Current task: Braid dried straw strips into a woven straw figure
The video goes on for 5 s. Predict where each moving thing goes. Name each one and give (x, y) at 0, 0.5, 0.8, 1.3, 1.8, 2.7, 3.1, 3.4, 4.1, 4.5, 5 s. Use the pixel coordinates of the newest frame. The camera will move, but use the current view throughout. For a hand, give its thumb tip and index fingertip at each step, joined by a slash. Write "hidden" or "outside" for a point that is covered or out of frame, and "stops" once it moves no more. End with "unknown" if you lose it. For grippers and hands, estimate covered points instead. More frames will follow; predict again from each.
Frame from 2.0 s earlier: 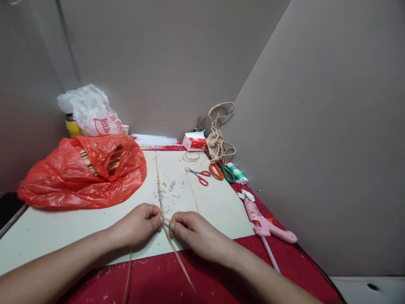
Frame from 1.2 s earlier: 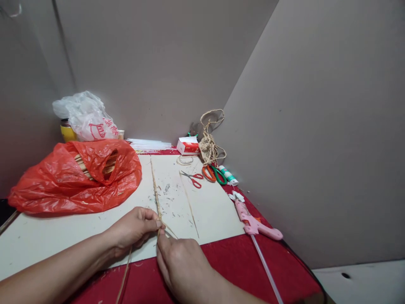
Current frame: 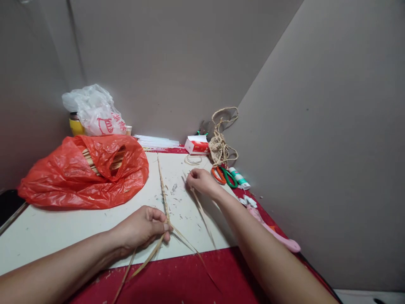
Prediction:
thin straw strip: (202, 213) (184, 202) (184, 202) (184, 202) (184, 202) (181, 196) (198, 221) (207, 273) (177, 233) (175, 230) (215, 285)
left hand: (173, 226)/(168, 230) (173, 230)/(171, 239) (170, 230)/(168, 239) (158, 246)/(163, 243) (167, 216)/(165, 222) (174, 221)/(164, 234) (174, 221)/(165, 234) (173, 221)/(164, 236) stops
right hand: (191, 180)/(190, 184) (168, 220)/(171, 239) (170, 226)/(176, 241) (166, 226)/(178, 240) (168, 226)/(167, 239) (186, 198)/(189, 200) (189, 200)/(189, 202) (187, 242)/(177, 222) (180, 233)/(183, 243) (178, 232)/(181, 240) (176, 229)/(176, 231)

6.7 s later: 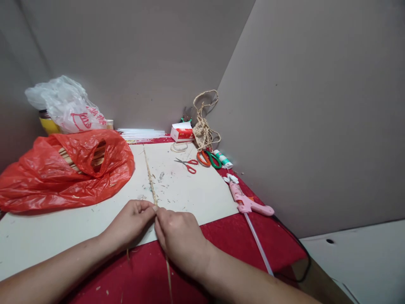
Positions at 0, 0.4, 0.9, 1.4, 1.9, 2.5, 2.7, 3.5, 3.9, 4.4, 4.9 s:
left hand: (159, 210)/(159, 223) (159, 212)/(159, 215) (158, 210)/(159, 208) (160, 209)/(164, 207) (152, 215)/(146, 225) (140, 234)/(152, 230) (144, 242)/(155, 240) (163, 218)/(159, 229) (158, 217)/(153, 227) (159, 214)/(152, 226) (162, 214)/(150, 229)
right hand: (161, 219)/(160, 220) (151, 241)/(153, 238) (151, 204)/(153, 219) (155, 209)/(157, 221) (158, 215)/(155, 225) (156, 215)/(163, 225) (154, 218)/(160, 225) (159, 217)/(164, 221) (160, 220)/(168, 226) (164, 220)/(165, 226) (156, 231)/(151, 242)

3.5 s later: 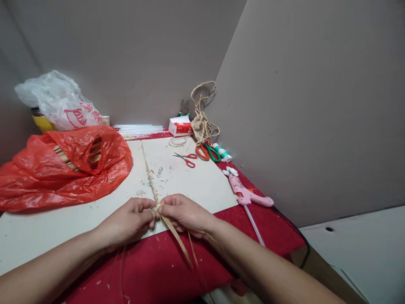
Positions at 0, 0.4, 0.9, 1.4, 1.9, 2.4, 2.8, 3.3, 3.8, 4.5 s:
left hand: (161, 212)/(158, 223) (157, 211)/(152, 222) (157, 208)/(150, 221) (160, 208)/(148, 224) (162, 209)/(157, 217) (161, 214)/(157, 223) (162, 216)/(163, 223) (157, 212)/(158, 218) (156, 215)/(161, 226) (159, 214)/(149, 225)
right hand: (158, 211)/(163, 216) (159, 214)/(167, 220) (162, 214)/(164, 220) (155, 226)/(150, 237) (167, 197)/(167, 211) (159, 212)/(163, 224) (157, 215)/(162, 229) (157, 215)/(159, 223) (160, 216)/(159, 227) (166, 216)/(168, 224)

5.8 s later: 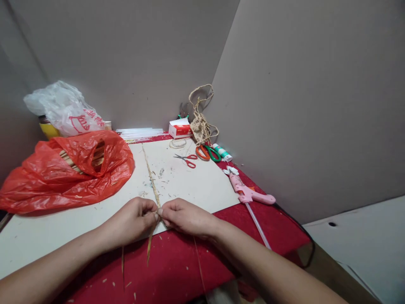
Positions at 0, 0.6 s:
left hand: (161, 215)/(157, 226) (146, 246)/(156, 238)

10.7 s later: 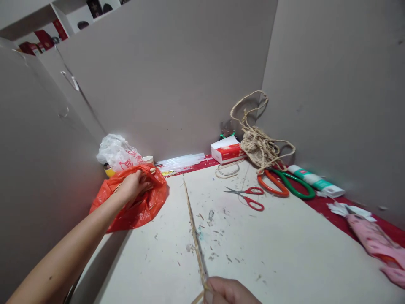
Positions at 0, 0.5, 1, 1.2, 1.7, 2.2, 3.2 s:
bundle of dried husks: (139, 176) (129, 192) stops
wide dried husk strip: hidden (129, 196) (141, 261) outside outside outside hidden
left hand: (148, 183)/(143, 181) (130, 188)/(134, 183) (148, 222)/(142, 221) (194, 281)/(181, 273) (202, 294)/(187, 275) (207, 299)/(192, 276) unknown

